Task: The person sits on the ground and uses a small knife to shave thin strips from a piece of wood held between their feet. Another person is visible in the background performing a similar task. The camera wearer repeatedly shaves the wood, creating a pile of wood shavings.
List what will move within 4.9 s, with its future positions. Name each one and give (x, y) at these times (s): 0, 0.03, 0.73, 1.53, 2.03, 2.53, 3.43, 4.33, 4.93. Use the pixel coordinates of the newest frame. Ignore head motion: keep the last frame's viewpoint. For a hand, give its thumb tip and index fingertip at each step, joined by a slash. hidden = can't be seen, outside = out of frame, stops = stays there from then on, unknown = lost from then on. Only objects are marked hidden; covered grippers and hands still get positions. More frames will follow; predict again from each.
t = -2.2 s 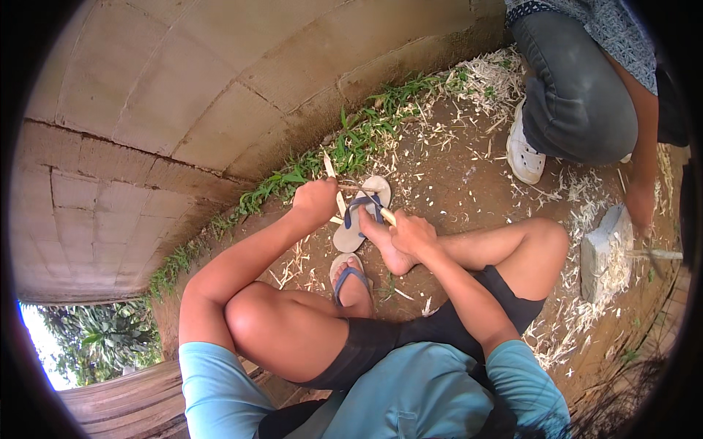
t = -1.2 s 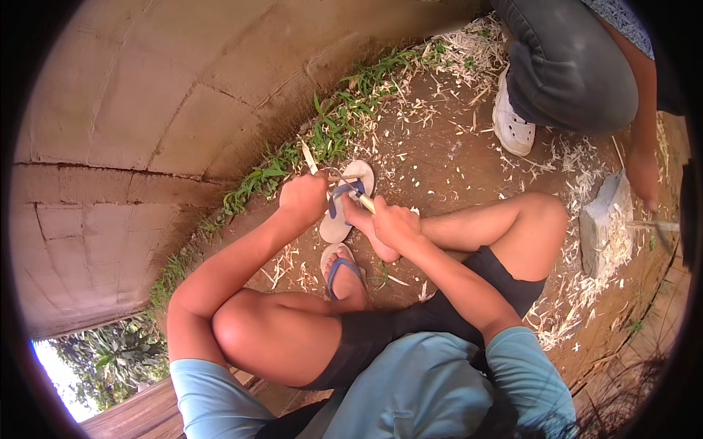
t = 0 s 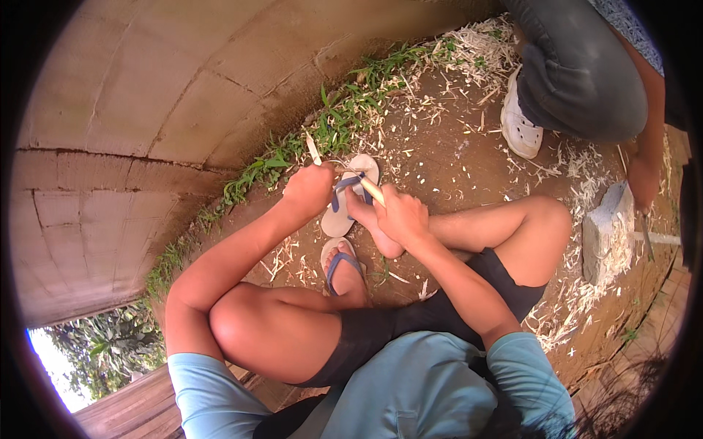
curved knife with wooden handle: (365, 181) (356, 174) (375, 156) (373, 144) (439, 102) (485, 106) (408, 124) (394, 102) (376, 120)
thin pale wooden stick: (345, 169) (340, 169) (347, 170) (348, 169) (381, 103) (429, 134) (379, 195) (351, 126) (359, 141)
left hand: (327, 180)/(323, 177) (326, 180)/(322, 177) (328, 180)/(328, 176) (330, 186)/(328, 178) (330, 138)/(330, 137) (376, 193)/(390, 158) (386, 184)/(395, 189) (354, 98)/(372, 112) (363, 123)/(374, 138)
right hand: (377, 201)/(385, 191) (373, 198)/(382, 188) (383, 178)/(397, 176) (374, 179)/(388, 174) (425, 125)/(421, 139) (460, 110)/(449, 113) (392, 159)/(397, 153) (415, 146)/(408, 103) (405, 149)/(390, 113)

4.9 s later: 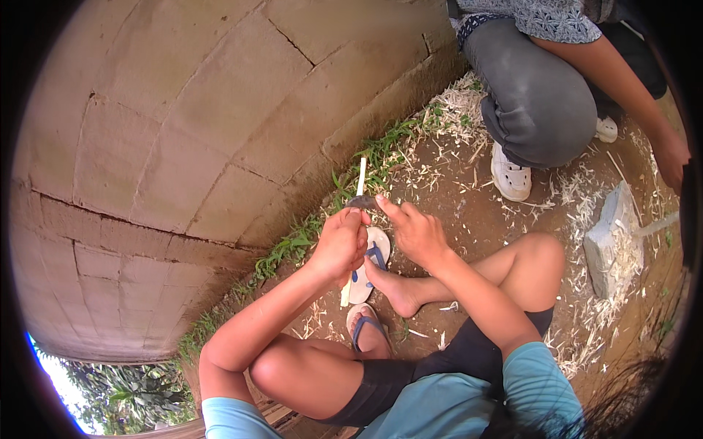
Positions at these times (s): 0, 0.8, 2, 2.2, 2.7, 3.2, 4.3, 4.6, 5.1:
curved knife with wooden handle: (370, 203) (387, 192) (395, 172) (356, 209) (366, 204) (361, 205) (377, 184) (365, 202) (390, 187)
thin pale wooden stick: (355, 225) (347, 218) (363, 223) (338, 226) (345, 215) (338, 212) (336, 231) (349, 225) (361, 216)
left hand: (356, 210)/(366, 221) (345, 198)/(360, 204) (362, 228)/(365, 232) (340, 214)/(347, 220) (347, 222)/(343, 227) (340, 214)/(346, 217) (345, 213)/(346, 215) (355, 206)/(361, 208) (362, 216)/(365, 221)
right hand: (398, 223)/(379, 196) (388, 201)/(380, 211) (405, 186)/(400, 175) (377, 222)/(367, 208) (385, 222)/(374, 206) (375, 217)/(369, 208) (387, 195)/(384, 183) (376, 213)/(374, 200) (381, 192)/(384, 194)

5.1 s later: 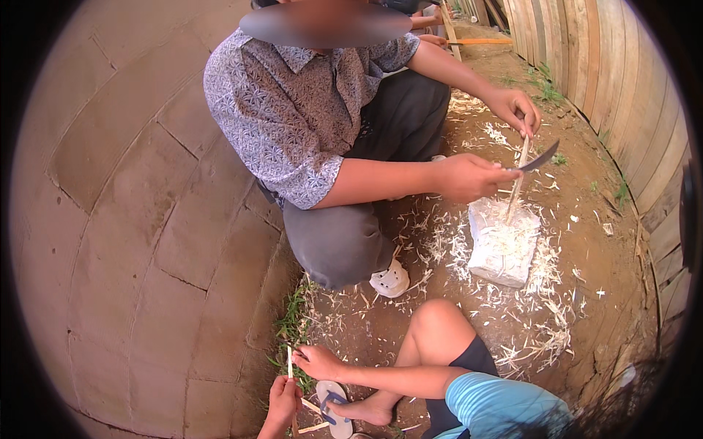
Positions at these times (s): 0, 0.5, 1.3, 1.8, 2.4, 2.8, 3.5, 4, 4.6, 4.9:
curved knife with wooden handle: (297, 351) (290, 369) (287, 373) (289, 372) (279, 358) (273, 368) (280, 369) (285, 366) (286, 363) (284, 381)
thin pale wooden stick: (291, 379) (283, 380) (274, 382) (275, 386) (262, 369) (265, 384) (266, 377) (274, 383) (271, 394) (274, 392)
left hand: (291, 379)/(297, 381) (283, 384)/(288, 385) (277, 381)/(280, 377) (269, 377)/(279, 379) (262, 374)/(266, 366) (261, 378)/(268, 374) (267, 382)/(273, 385) (275, 386)/(281, 390) (264, 381)/(272, 380) (272, 383)/(278, 387)
right hand: (291, 358)/(297, 357) (290, 372)/(292, 371) (291, 375)/(298, 369) (293, 379)/(290, 359) (304, 372)/(282, 355) (303, 376)/(282, 367) (314, 378)/(288, 368) (314, 377)/(291, 366) (304, 370)/(289, 358) (299, 393)/(290, 380)

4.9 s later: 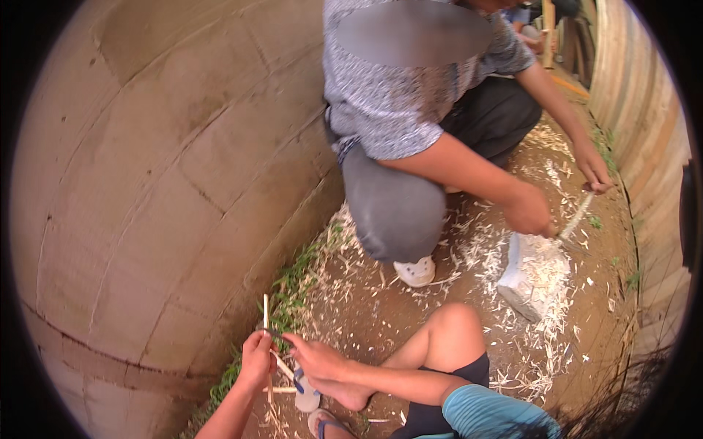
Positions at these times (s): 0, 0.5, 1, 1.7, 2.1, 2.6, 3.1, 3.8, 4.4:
curved knife with wooden handle: (280, 336) (297, 330) (311, 332) (331, 318) (320, 326) (305, 325) (306, 326) (290, 325) (283, 325)
thin pale wooden stick: (267, 346) (287, 341) (295, 341) (316, 339) (291, 351) (294, 357) (296, 342) (281, 365) (274, 354)
left hand: (268, 335)/(274, 341) (297, 340)/(297, 340) (302, 343)/(306, 343) (312, 341)/(322, 346) (286, 328)/(299, 332) (295, 330)/(307, 334) (298, 337)/(303, 331) (278, 338)/(287, 335) (271, 337)/(279, 332)
right hand: (293, 353)/(287, 336) (305, 353)/(301, 330) (312, 348)/(311, 334) (331, 329)/(337, 310) (328, 337)/(320, 316) (334, 339)/(312, 325) (330, 338)/(312, 327) (304, 331)/(292, 321) (290, 334)/(281, 319)

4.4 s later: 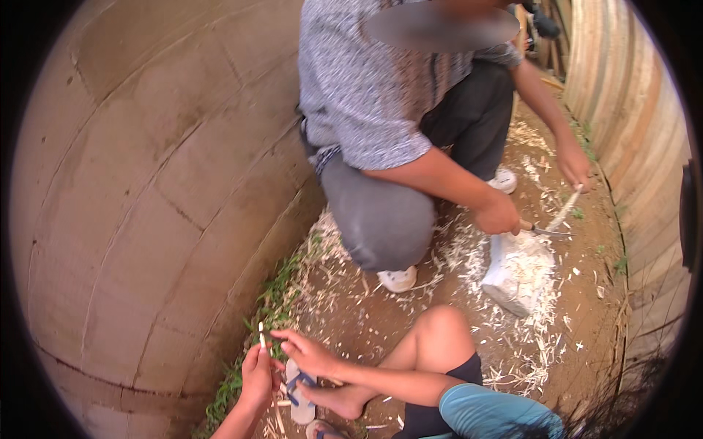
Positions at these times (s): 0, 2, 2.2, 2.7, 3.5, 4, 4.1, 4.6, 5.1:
curved knife with wooden handle: (276, 337) (362, 274) (263, 430) (337, 335) (383, 361) (316, 382) (316, 380) (314, 371) (292, 360)
thin pale wooden stick: (268, 367) (282, 365) (293, 330) (272, 367) (277, 369) (279, 374) (278, 375) (278, 376) (249, 365)
left hand: (264, 349)/(272, 344) (282, 345)/(288, 346) (293, 346)/(300, 344) (278, 347)/(282, 352) (288, 348)/(288, 353) (300, 351)/(298, 358) (300, 352)/(299, 358) (304, 358)/(299, 359) (267, 343)/(264, 345)
right hand: (283, 345)/(273, 330) (362, 294)/(348, 232) (291, 414)/(267, 402) (341, 341)/(335, 329) (355, 371)/(348, 366) (313, 386)/(309, 387) (313, 386)/(310, 387) (314, 381)/(307, 376) (355, 438)/(349, 428)

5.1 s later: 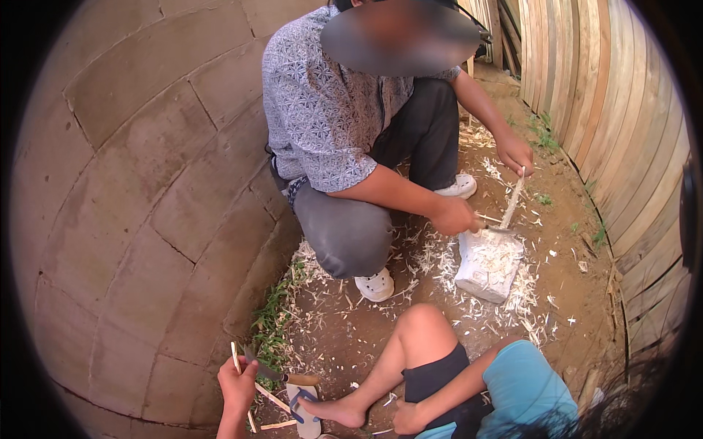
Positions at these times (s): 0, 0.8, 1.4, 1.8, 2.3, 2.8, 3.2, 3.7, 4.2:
curved knife with wooden handle: (280, 376) (284, 378) (273, 377) (268, 374) (310, 375) (310, 393) (316, 384) (318, 347) (323, 363)
thin pale wooden stick: (243, 386) (246, 386) (234, 381) (227, 380) (255, 384) (260, 384) (255, 379) (288, 396) (298, 388)
left hand: (255, 363)/(253, 366) (257, 365)/(254, 368) (245, 363)/(242, 368) (239, 359)/(235, 364) (247, 356)/(253, 359) (231, 353)/(255, 360) (233, 356)/(245, 359) (238, 387)/(263, 399) (305, 399)/(295, 381)
right hand: outside/(348, 434) outside/(343, 433) (320, 249)/(340, 171) (287, 380)/(275, 355) (299, 385)/(302, 384) (299, 393)/(296, 397) (301, 380)/(300, 385) (310, 359)/(305, 356) (310, 367)/(306, 370)

